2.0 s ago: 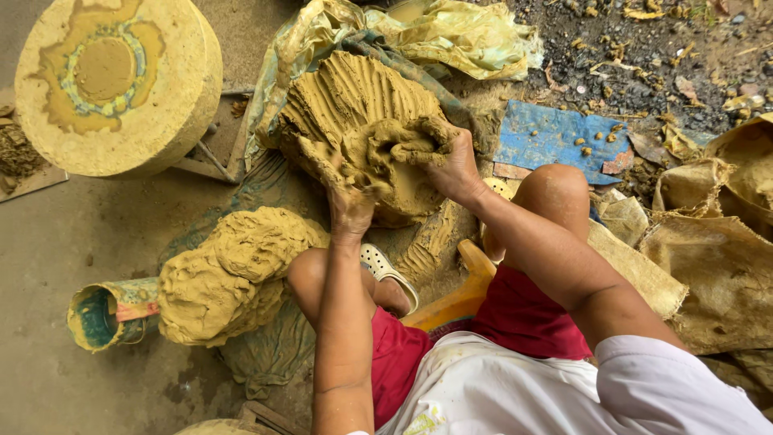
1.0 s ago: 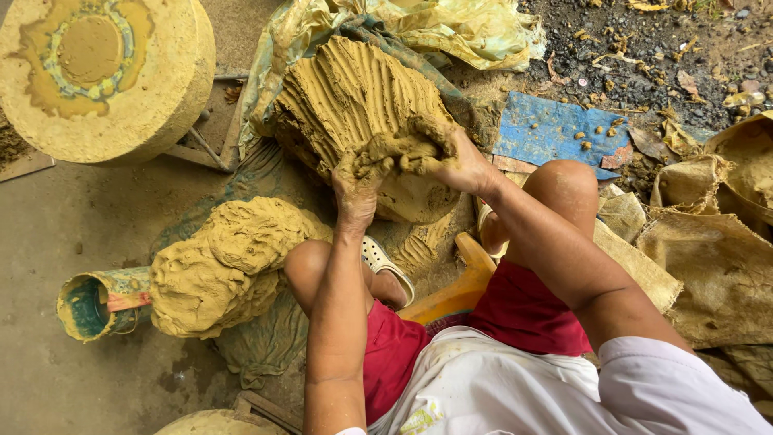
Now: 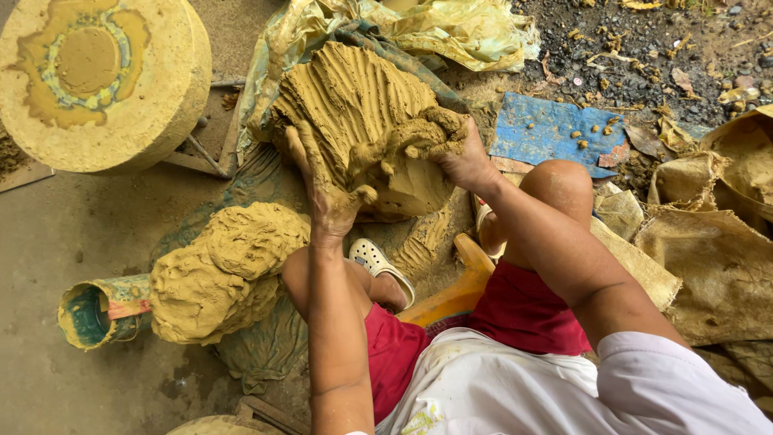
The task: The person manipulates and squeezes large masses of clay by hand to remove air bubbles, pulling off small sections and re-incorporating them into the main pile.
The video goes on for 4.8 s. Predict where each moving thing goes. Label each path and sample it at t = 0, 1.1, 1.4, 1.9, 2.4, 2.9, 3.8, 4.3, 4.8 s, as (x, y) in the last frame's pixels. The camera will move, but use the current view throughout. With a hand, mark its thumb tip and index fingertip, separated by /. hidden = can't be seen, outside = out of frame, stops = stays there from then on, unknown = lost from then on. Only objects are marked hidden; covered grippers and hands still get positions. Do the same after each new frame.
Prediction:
kneaded lump of ochre clay: (406, 160) (388, 156) (394, 181) (383, 178) (376, 169) (397, 173) (394, 175) (360, 165) (387, 167)
left hand: (378, 201)/(324, 143) (359, 176)/(342, 150) (358, 199)/(336, 151) (361, 173)/(358, 162) (343, 183)/(344, 153) (377, 213)/(312, 138) (354, 193)/(364, 164) (330, 174)/(310, 152) (343, 177)/(336, 153)
right hand: (425, 158)/(432, 115) (403, 153)/(419, 118) (410, 173)/(418, 138) (405, 172)/(391, 87) (389, 205)/(400, 133) (415, 172)/(423, 141) (424, 183)/(411, 124) (383, 219)/(402, 117) (418, 164)/(431, 132)

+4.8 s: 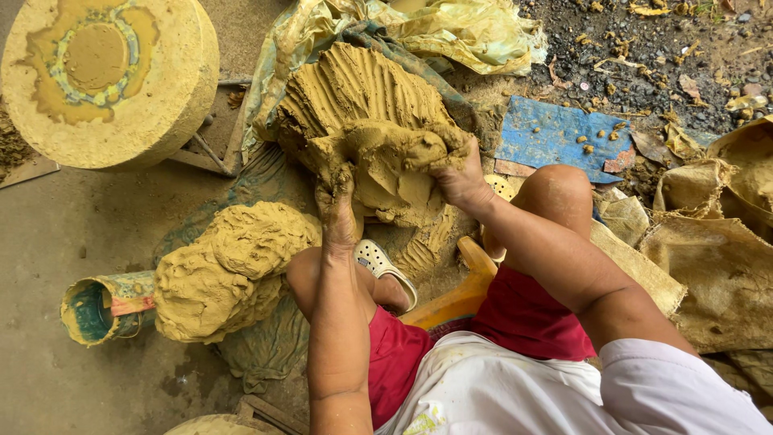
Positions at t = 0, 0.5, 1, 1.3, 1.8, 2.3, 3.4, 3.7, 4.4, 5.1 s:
kneaded lump of ochre clay: (391, 166) (405, 186) (364, 170) (380, 168) (396, 180) (373, 179) (396, 156) (407, 159) (395, 169) (356, 175)
left hand: (348, 175)/(341, 150) (380, 194)/(374, 150) (321, 169)/(324, 169) (332, 176)/(330, 159) (389, 194)/(376, 165) (322, 176)/(346, 154) (376, 169)/(359, 143) (384, 176)/(334, 137) (367, 170)/(366, 165) (353, 175)/(332, 170)
right hand: (423, 163)/(437, 130) (435, 184)/(411, 149) (405, 211)/(412, 101) (399, 178)/(407, 127) (421, 176)/(432, 136) (392, 215)/(401, 125) (412, 171)/(421, 123) (409, 174)/(415, 122) (422, 164)/(420, 114) (399, 205)/(377, 170)

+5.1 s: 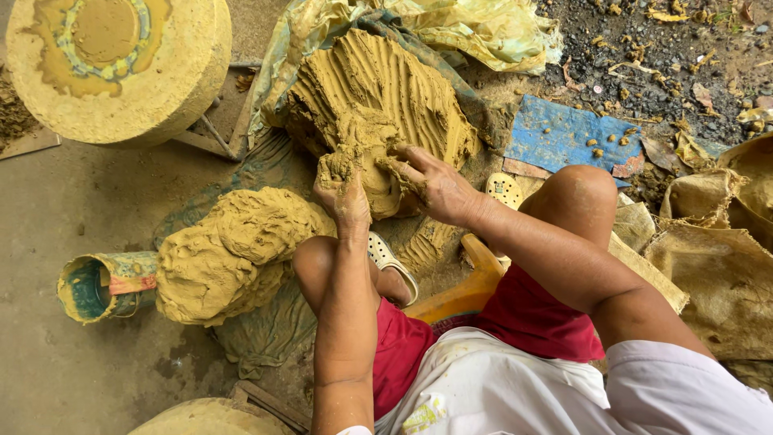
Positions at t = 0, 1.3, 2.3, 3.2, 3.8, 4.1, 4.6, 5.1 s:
kneaded lump of ochre clay: (364, 166) (405, 161) (374, 172) (370, 172) (370, 174) (375, 175) (384, 172) (410, 153)
left hand: (360, 166)/(338, 159) (392, 168)/(359, 146) (361, 170)/(332, 150) (355, 169)/(326, 151) (357, 162)/(343, 148) (341, 170)/(338, 142) (348, 171)/(351, 143) (399, 211)/(340, 131)
right hand: (407, 198)/(387, 161) (419, 147)/(426, 121) (412, 168)/(411, 138) (426, 183)/(398, 150) (429, 170)/(422, 161) (435, 153)/(434, 133) (403, 194)/(416, 135) (441, 133)/(465, 118)

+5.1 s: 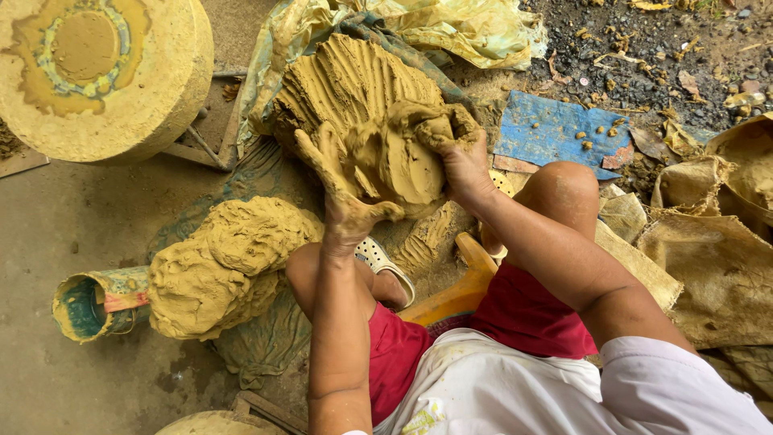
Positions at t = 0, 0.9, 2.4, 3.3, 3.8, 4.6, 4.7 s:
kneaded lump of ochre clay: (400, 157) (404, 160) (352, 179) (346, 174) (353, 189) (342, 183) (345, 183)
left hand: (388, 216)/(327, 139) (380, 179)/(333, 137) (348, 175)/(321, 165) (315, 176)/(305, 157) (313, 191)/(308, 160) stops
right hand: (429, 136)/(453, 120) (434, 163)/(442, 112) (400, 201)/(378, 172) (435, 156)/(436, 146) (489, 87)/(504, 45) (417, 201)/(397, 183) (424, 203)/(398, 180)

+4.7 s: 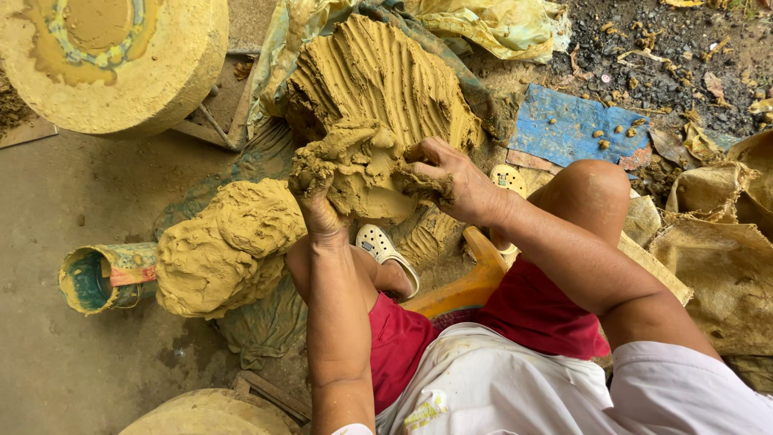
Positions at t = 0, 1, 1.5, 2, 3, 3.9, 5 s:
kneaded lump of ochre clay: (355, 169) (355, 172) (383, 163) (393, 157) (363, 164) (366, 160) (335, 155)
left hand: (327, 172)/(319, 148) (324, 172)/(311, 144) (349, 168)/(323, 130) (402, 180)/(344, 124) (350, 157)/(331, 137) (352, 154)/(334, 130) (313, 162)/(304, 139)
right hand: (434, 194)/(410, 169) (426, 201)/(402, 161) (421, 164)/(411, 144) (410, 156)/(398, 135) (429, 187)/(396, 163) (415, 174)/(415, 157) (490, 98)/(532, 38)

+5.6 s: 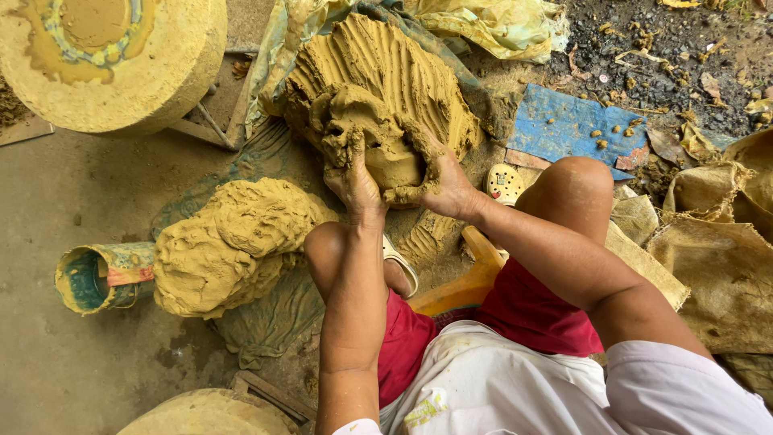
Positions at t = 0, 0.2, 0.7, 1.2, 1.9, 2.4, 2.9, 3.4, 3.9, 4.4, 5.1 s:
kneaded lump of ochre clay: (370, 141) (375, 143) (377, 148) (398, 159) (423, 150) (414, 156) (388, 150) (424, 153) (413, 165) (386, 161) (430, 151)
left hand: (362, 142)/(343, 130) (368, 145)/(338, 134) (362, 156)/(348, 133) (376, 153)/(332, 123) (391, 181)/(361, 118) (393, 160)/(360, 138) (371, 160)/(351, 145) (414, 176)/(360, 118) (389, 170)/(374, 143) (364, 160)/(351, 139) (382, 186)/(373, 140)
right hand: (402, 196)/(420, 123) (410, 185)/(431, 133) (397, 186)/(429, 141) (431, 162)/(453, 129) (441, 155)/(462, 119) (439, 160)/(439, 123) (402, 200)/(441, 104) (427, 146)/(463, 116) (428, 166)/(440, 114) (402, 205)/(423, 127) (443, 140)/(474, 111)

